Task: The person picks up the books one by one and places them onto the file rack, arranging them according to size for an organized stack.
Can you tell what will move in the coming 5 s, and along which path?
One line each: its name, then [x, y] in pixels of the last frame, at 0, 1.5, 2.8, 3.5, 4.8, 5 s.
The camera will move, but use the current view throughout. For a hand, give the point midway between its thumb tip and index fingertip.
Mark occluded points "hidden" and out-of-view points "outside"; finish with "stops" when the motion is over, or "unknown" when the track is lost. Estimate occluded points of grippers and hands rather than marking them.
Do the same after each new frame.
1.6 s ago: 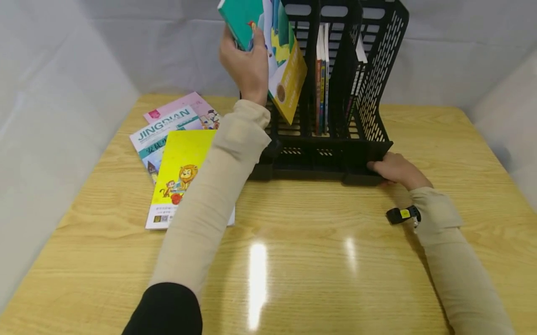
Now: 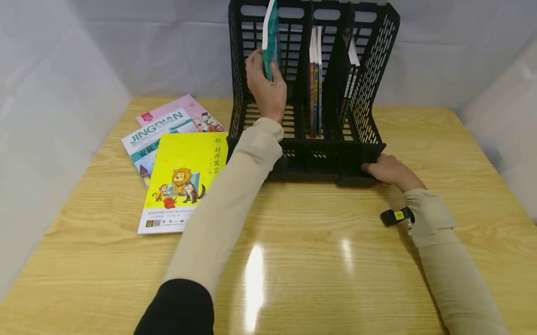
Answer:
teal illustrated book: [271, 58] [273, 67] [273, 72] stops
left hand: [266, 59] [269, 90] [241, 105] unknown

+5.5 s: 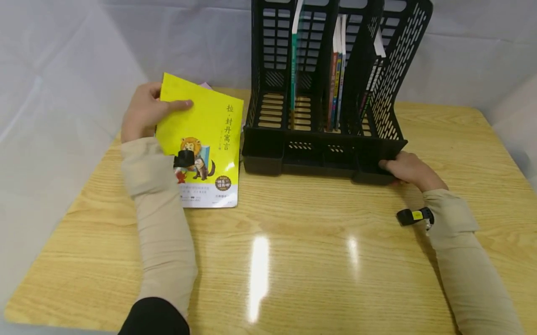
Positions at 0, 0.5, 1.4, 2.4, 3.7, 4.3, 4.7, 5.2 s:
yellow book with cartoon lion: [200, 145] [188, 112] [183, 99] [177, 83] [243, 82] [274, 73] [285, 61] [296, 52]
left hand: [186, 103] [159, 68] [153, 49] [142, 29] [215, 33] [243, 28] outside outside

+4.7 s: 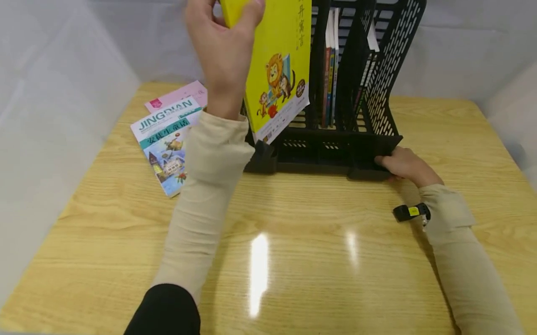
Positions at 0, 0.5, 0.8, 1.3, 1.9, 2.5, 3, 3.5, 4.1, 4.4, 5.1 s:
teal illustrated book: [283, 57] [283, 57] [283, 57] [283, 57] [283, 57] [283, 57] [283, 57] [283, 57] [283, 57] [275, 45] [283, 48]
yellow book with cartoon lion: [275, 58] [288, 48] [295, 45] [286, 36] [286, 49] [290, 61] [290, 58] [290, 58] [291, 57] [288, 52] [293, 56]
left hand: outside outside outside [280, 24] [275, 44] [282, 111] [281, 111] [281, 110] [281, 78] [279, 73] [290, 65]

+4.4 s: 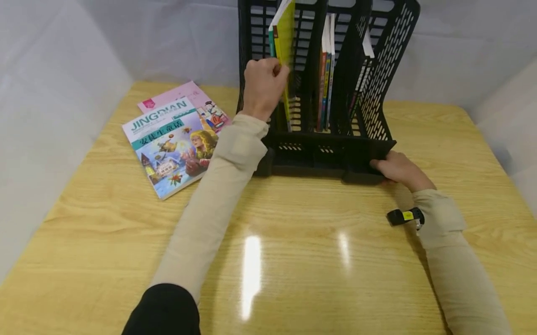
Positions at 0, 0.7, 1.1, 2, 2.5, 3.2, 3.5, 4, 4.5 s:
teal illustrated book: [273, 48] [280, 51] [279, 43] [273, 43] [289, 63] stops
yellow book with cartoon lion: [284, 56] [289, 60] [291, 53] [290, 60] [296, 64] stops
left hand: [276, 76] [286, 69] [284, 60] [281, 68] [287, 88] [283, 94] [270, 96] [229, 85] [182, 96]

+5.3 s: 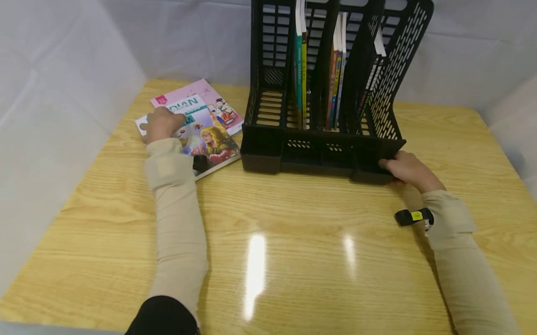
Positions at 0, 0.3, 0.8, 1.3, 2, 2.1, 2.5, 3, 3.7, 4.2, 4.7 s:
JINGDIAN fairy tale book: [188, 138] [188, 138] [186, 137] [187, 133] [185, 124] [185, 118] [175, 82] [175, 55] [202, 37] [216, 45] [239, 40]
left hand: [174, 121] [165, 122] [153, 116] [154, 115] [164, 95] [165, 89] [156, 54] [144, 20] [166, 14] [175, 28] [198, 21]

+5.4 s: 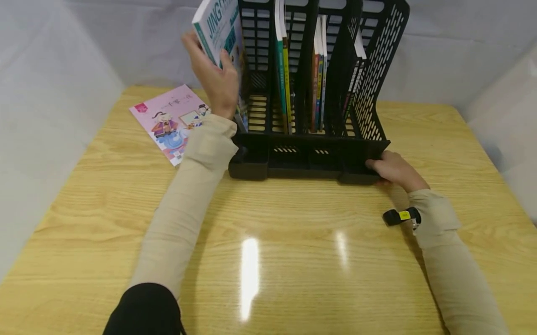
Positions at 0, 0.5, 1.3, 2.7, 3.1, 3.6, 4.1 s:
JINGDIAN fairy tale book: [230, 54] [232, 57] [235, 59] [241, 61] stops
left hand: [212, 43] [218, 54] [222, 41] [230, 38] [233, 41] [226, 44] [215, 69]

